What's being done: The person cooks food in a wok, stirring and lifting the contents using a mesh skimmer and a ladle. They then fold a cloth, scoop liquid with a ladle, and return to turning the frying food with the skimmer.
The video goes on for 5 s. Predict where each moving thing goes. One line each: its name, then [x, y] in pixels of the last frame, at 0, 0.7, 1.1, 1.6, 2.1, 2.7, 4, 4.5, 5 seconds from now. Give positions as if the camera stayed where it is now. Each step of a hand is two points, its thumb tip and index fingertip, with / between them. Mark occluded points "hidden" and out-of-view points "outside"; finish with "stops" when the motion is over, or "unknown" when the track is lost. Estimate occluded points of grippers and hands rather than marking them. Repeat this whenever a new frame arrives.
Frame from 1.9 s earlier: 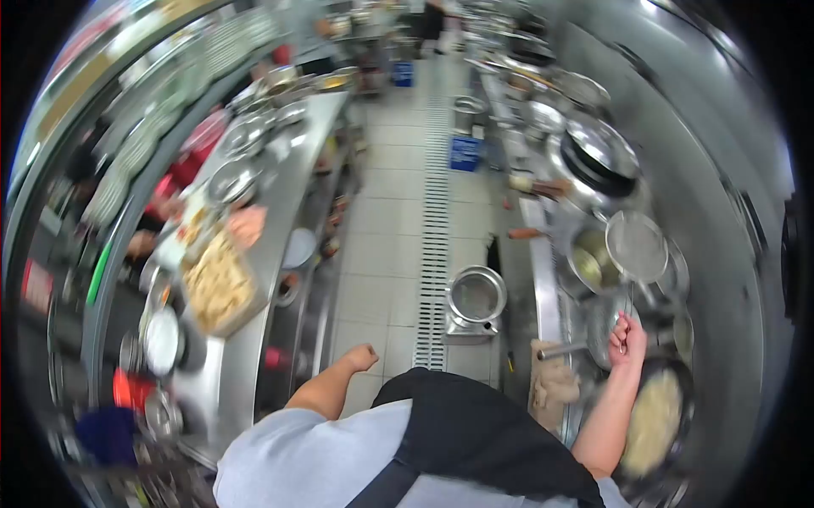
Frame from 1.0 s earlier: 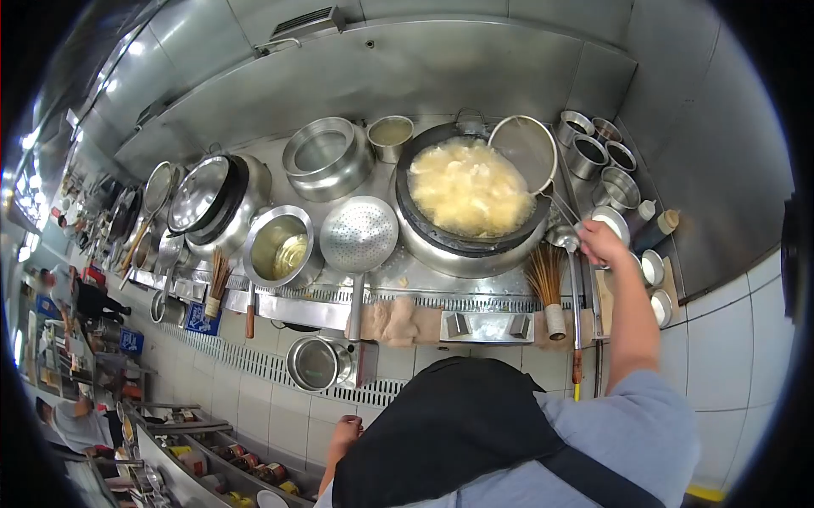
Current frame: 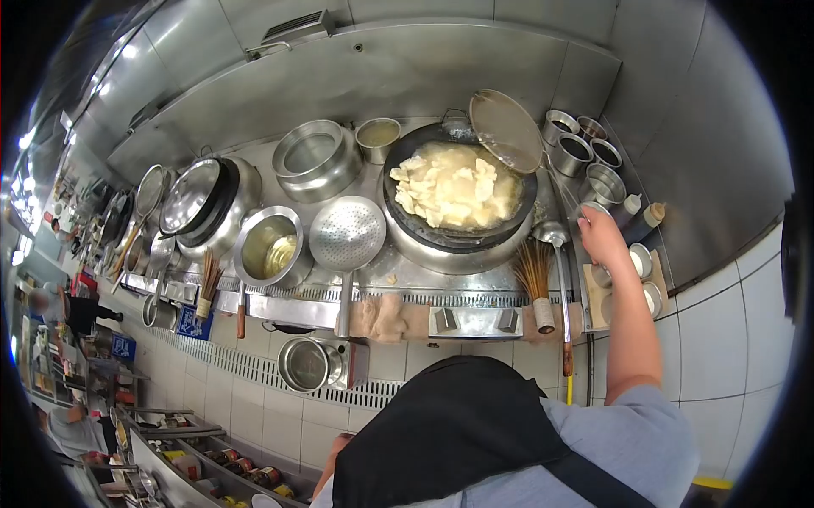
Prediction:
wire mesh skimmer: [510, 136] [499, 181] [484, 183] [490, 170] [506, 145] [472, 135] [503, 148] [511, 161] [509, 133]
left hand: [358, 437]/[353, 439] [350, 450]/[347, 452] [342, 436]/[340, 439] [357, 446]/[353, 449] [352, 436]/[349, 437] [355, 449]/[351, 451] [364, 447]/[360, 448] [360, 443]/[359, 444] [353, 441]/[349, 443]
right hand: [582, 220]/[580, 213] [542, 244]/[546, 246] [524, 240]/[530, 243] [522, 238]/[525, 237] [537, 233]/[538, 229] [532, 242]/[527, 232] [534, 226]/[533, 226] [536, 232]/[540, 233] [547, 228]/[546, 226]

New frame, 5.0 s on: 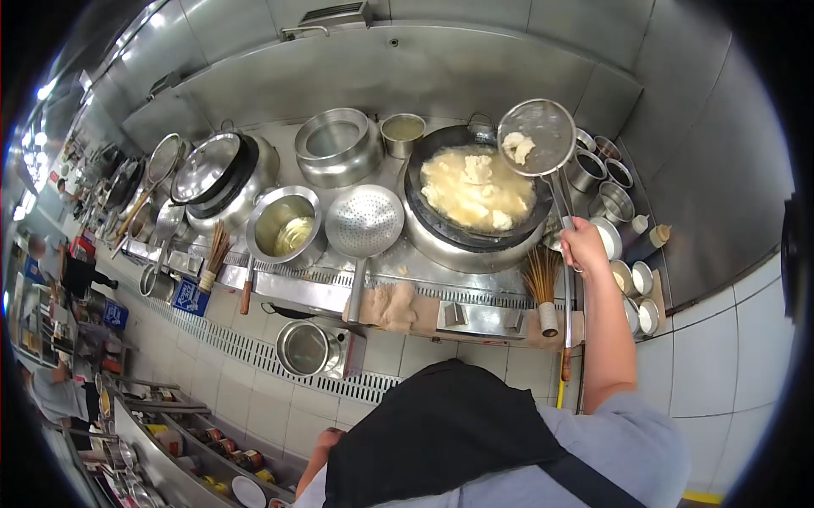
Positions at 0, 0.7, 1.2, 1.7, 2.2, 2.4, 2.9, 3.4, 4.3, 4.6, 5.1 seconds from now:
wire mesh skimmer: [538, 141] [596, 161] [538, 145] [530, 166] [535, 161] [540, 159] [529, 154] [509, 162] [539, 155] [518, 173] [537, 148]
right hand: [564, 233]/[564, 231] [598, 240]/[596, 232] [600, 240]/[598, 225] [576, 244]/[576, 244] [574, 244]/[573, 238] [577, 241]/[573, 237] [579, 241]/[575, 231] [575, 253]/[567, 250] [616, 259]/[608, 251] [608, 271]/[601, 260] [602, 251]/[600, 239]

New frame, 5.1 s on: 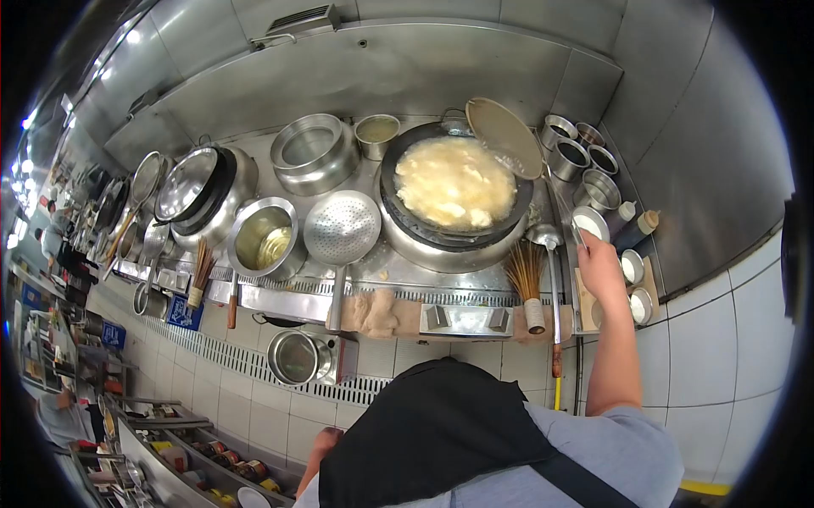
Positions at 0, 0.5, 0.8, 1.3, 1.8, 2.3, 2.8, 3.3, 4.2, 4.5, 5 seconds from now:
wire mesh skimmer: [507, 142] [497, 155] [488, 154] [497, 132] [445, 146] [449, 162] [468, 178] [439, 182] [455, 144] [474, 163] [505, 130]
left hand: [341, 432]/[341, 433] [340, 436]/[338, 436] [344, 437]/[339, 434] [342, 445]/[336, 447] [343, 440]/[339, 443] [347, 457]/[344, 458] [344, 440]/[340, 439] [347, 430]/[346, 433] [357, 436]/[353, 436] stops
right hand: [582, 246]/[580, 233] [549, 254]/[549, 243] [537, 247]/[536, 235] [580, 245]/[576, 230] [510, 219]/[507, 210] [522, 245]/[520, 245] [574, 271]/[565, 259] [523, 271]/[515, 274] [551, 182]/[537, 167] [570, 211]/[560, 197] [577, 188]/[578, 194]

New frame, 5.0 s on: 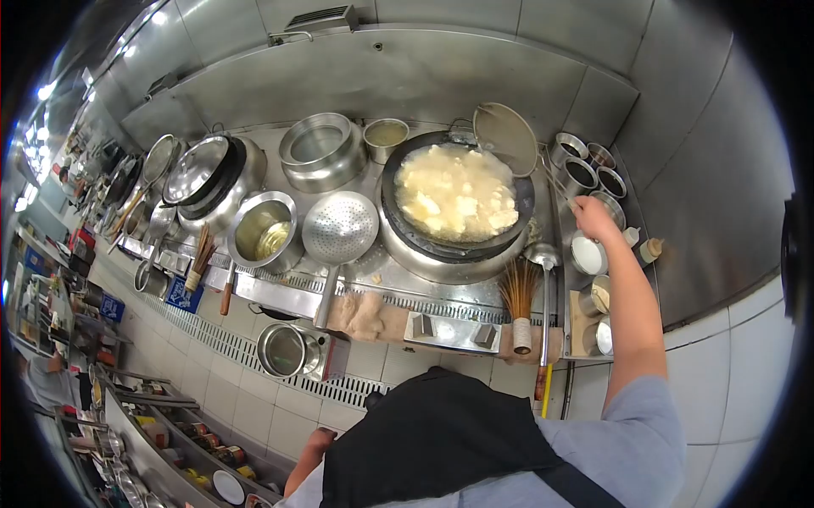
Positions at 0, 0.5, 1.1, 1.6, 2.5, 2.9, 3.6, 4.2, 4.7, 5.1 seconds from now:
wire mesh skimmer: [509, 144] [474, 167] [486, 161] [460, 143] [497, 141] [497, 186] [477, 186] [494, 163] [472, 148] [492, 132]
left hand: [335, 434]/[332, 433] [337, 445]/[336, 450] [342, 433]/[338, 434] [319, 426]/[317, 425] [321, 429]/[320, 432] [319, 431]/[318, 436] [322, 418]/[321, 424] [321, 423]/[320, 426] [322, 432]/[320, 432] [322, 430]/[318, 431]
right hand: [577, 209]/[578, 215] [541, 226]/[538, 230] [538, 245]/[532, 243] [517, 234]/[512, 235] [557, 215]/[558, 215] [551, 252]/[553, 254] [520, 262]/[514, 260] [519, 247]/[521, 248] [523, 254]/[518, 245] [547, 246]/[542, 235]

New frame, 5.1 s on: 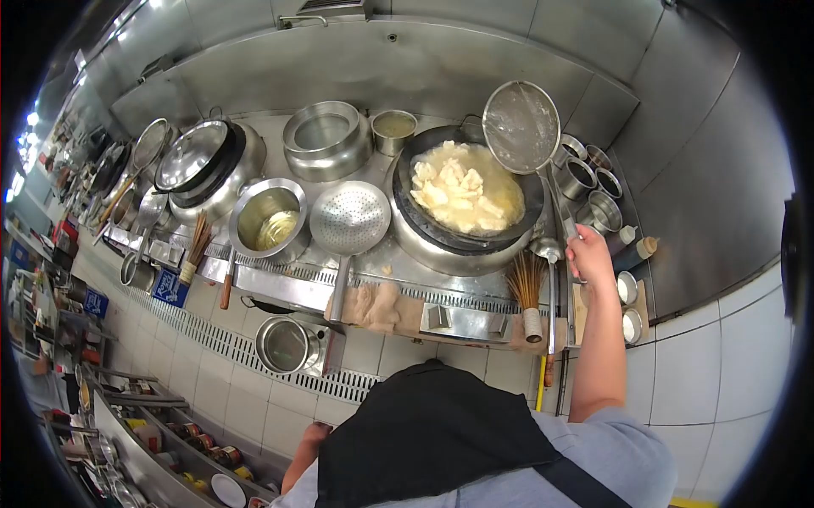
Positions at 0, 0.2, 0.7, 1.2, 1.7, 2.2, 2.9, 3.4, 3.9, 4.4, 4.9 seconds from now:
wire mesh skimmer: [523, 131] [525, 147] [473, 158] [512, 151] [511, 138] [582, 168] [490, 182] [459, 149] [459, 132] [488, 167] [484, 117]
left hand: [331, 427]/[325, 428] [324, 426]/[320, 429] [324, 432]/[322, 434] [334, 422]/[331, 421] [330, 421]/[328, 420] [326, 426]/[323, 426] [328, 415]/[325, 415] [329, 426]/[325, 423] [322, 419]/[319, 418] [321, 432]/[318, 431] [324, 409]/[322, 410]
right hand: [569, 240]/[563, 230] [572, 221]/[568, 218] [538, 229]/[535, 227] [579, 242]/[571, 237] [583, 239]/[575, 232] [595, 249]/[591, 247] [571, 277]/[565, 266] [547, 269]/[539, 258] [530, 239]/[526, 227] [568, 273]/[563, 261] [545, 242]/[540, 230]

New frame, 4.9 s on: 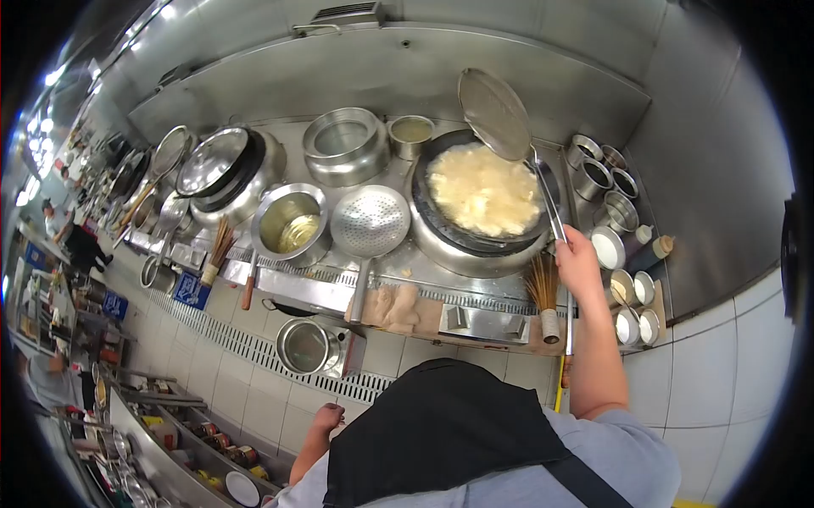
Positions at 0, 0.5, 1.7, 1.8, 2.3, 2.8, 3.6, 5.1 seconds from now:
wire mesh skimmer: [497, 119] [295, 209] [290, 218] stops
long steel ladle with wooden grip: [570, 311] [570, 311] [570, 311] [570, 311] [570, 311] [575, 301] [576, 259] [547, 243]
left hand: [343, 408]/[340, 410] [337, 457]/[334, 455] [300, 424]/[296, 423] [303, 430]/[297, 430] [349, 432]/[345, 430] [393, 403]/[391, 401] [378, 395]/[374, 394] [353, 424]/[351, 422]
right hand: [559, 241]/[554, 229] [335, 279]/[336, 280] [483, 365]/[489, 349] [484, 365]/[488, 349] [479, 387]/[480, 378] [568, 354]/[578, 337] [586, 351]/[588, 351] [570, 288]/[559, 291]

